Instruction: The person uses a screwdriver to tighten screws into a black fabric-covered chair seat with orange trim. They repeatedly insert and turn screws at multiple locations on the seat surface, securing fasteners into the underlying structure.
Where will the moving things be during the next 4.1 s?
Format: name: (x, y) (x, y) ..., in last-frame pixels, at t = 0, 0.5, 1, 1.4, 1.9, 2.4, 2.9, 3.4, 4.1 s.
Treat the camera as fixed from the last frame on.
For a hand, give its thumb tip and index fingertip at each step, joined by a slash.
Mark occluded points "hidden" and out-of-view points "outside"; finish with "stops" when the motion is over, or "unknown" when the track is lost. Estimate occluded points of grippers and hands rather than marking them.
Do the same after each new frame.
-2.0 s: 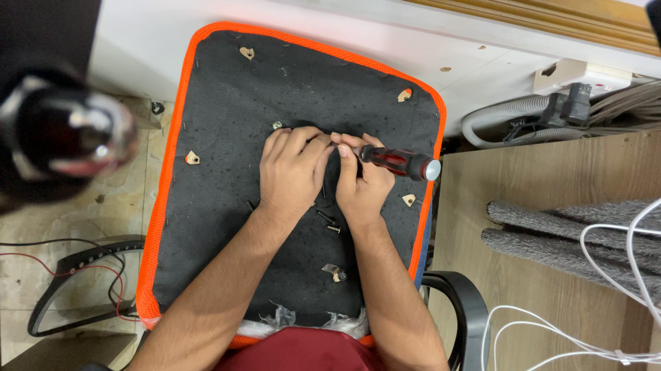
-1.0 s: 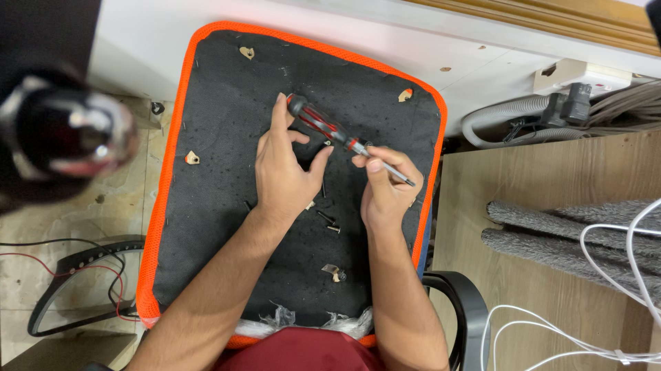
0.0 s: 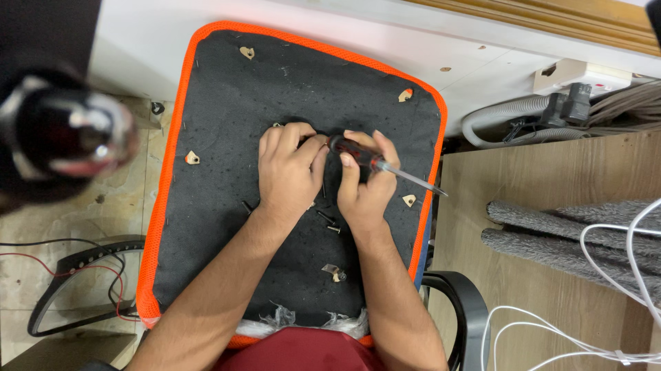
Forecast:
red and black screwdriver: (374, 162) (366, 159) (374, 154) (345, 143) (386, 159) (396, 159) (396, 159) (392, 160) (388, 156)
left hand: (327, 145)/(326, 138) (326, 144)/(323, 140) (328, 144)/(324, 140) (325, 147)/(291, 100) (325, 149)/(291, 100) (326, 149)/(325, 139) stops
right hand: (347, 154)/(376, 136) (341, 153)/(357, 142) (349, 150)/(360, 139) (343, 155)/(364, 150) (375, 162)/(449, 160) (389, 162)/(456, 155) (394, 161)/(458, 153) (393, 170)/(461, 158) (392, 168)/(453, 151)

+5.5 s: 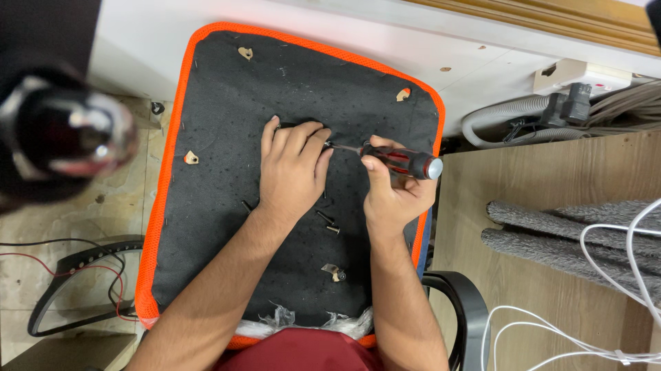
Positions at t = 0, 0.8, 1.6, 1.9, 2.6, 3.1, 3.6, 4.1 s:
red and black screwdriver: (389, 157) (402, 149) (395, 163) (400, 158) (400, 154) (394, 153) (390, 154) (388, 147)
left hand: (329, 149)/(327, 132) (328, 149)/(325, 138) (335, 154)/(334, 132) (333, 154)/(333, 133) (337, 161)/(334, 131) (341, 172)/(339, 133) (341, 176)/(338, 134) (337, 176)/(331, 132)
right hand: (368, 156)/(391, 146) (375, 155)/(382, 132) (360, 154)/(365, 138) (368, 153)/(373, 133) (478, 164)/(418, 135) (468, 136)/(432, 154) (433, 147)/(420, 169) (412, 128)/(418, 121)

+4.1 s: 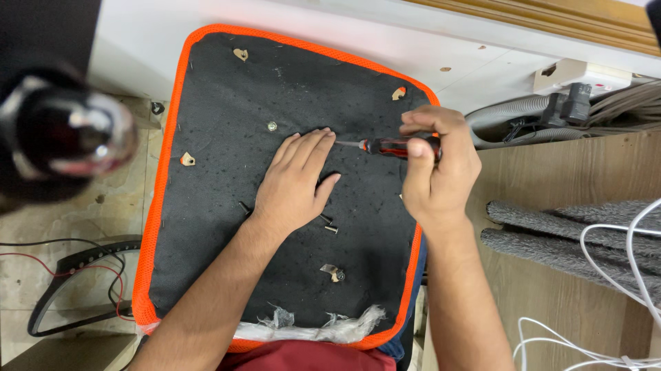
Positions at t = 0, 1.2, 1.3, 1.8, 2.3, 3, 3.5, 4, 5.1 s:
left hand: (337, 177)/(331, 133) (332, 177)/(324, 136) (330, 173)/(320, 133) (325, 167)/(315, 128) (324, 167)/(317, 134) (324, 166)/(317, 134) (327, 169)/(319, 135) stops
right hand: (412, 128)/(419, 122) (404, 169)/(413, 149) (399, 158)/(413, 140) (394, 170)/(404, 155) (399, 174)/(415, 154) (416, 147)/(433, 153) (393, 165)/(398, 152) (405, 131)/(417, 141) (405, 141)/(387, 149)

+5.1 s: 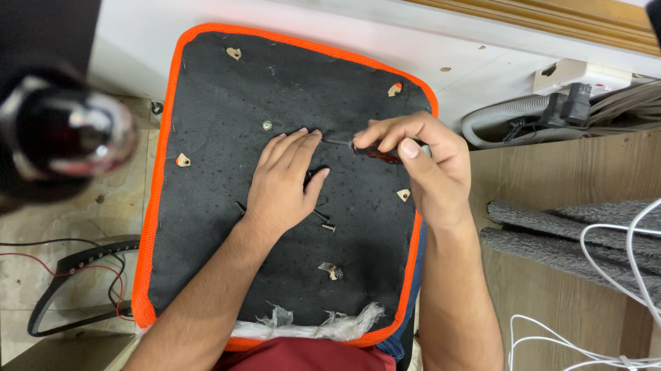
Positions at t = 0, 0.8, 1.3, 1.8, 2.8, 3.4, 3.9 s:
red and black screwdriver: (376, 150) (383, 143) (408, 153) (407, 153) (391, 158) (323, 147) (301, 145)
left hand: (325, 170)/(317, 135) (325, 172)/(316, 135) (328, 172)/(319, 135) (327, 173)/(320, 137) (327, 197)/(320, 165) (311, 172)/(300, 124) (306, 161)/(289, 119)
right hand: (400, 140)/(383, 148) (460, 114)/(420, 126) (481, 130)/(448, 161) (475, 133)/(439, 162) (396, 170)/(380, 141) (319, 166)/(317, 152) (336, 154)/(337, 147)

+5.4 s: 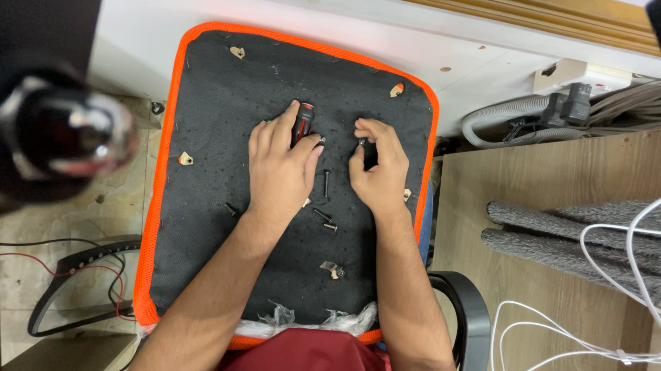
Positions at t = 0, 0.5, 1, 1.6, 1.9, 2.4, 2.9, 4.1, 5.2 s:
right hand: (359, 147)/(361, 122) (353, 144)/(365, 126) (360, 145)/(364, 128) (359, 143)/(371, 122) (359, 144)/(368, 125) (359, 144)/(368, 126) (358, 145)/(367, 129) (360, 146)/(362, 128) (356, 146)/(363, 135)

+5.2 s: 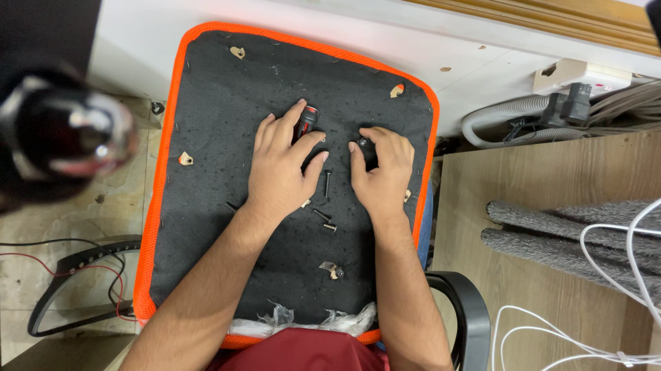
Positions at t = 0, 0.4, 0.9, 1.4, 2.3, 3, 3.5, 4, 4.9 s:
right hand: (355, 145)/(363, 135) (358, 145)/(360, 133) (358, 145)/(364, 128) (361, 148)/(367, 129) (360, 146)/(371, 128) stops

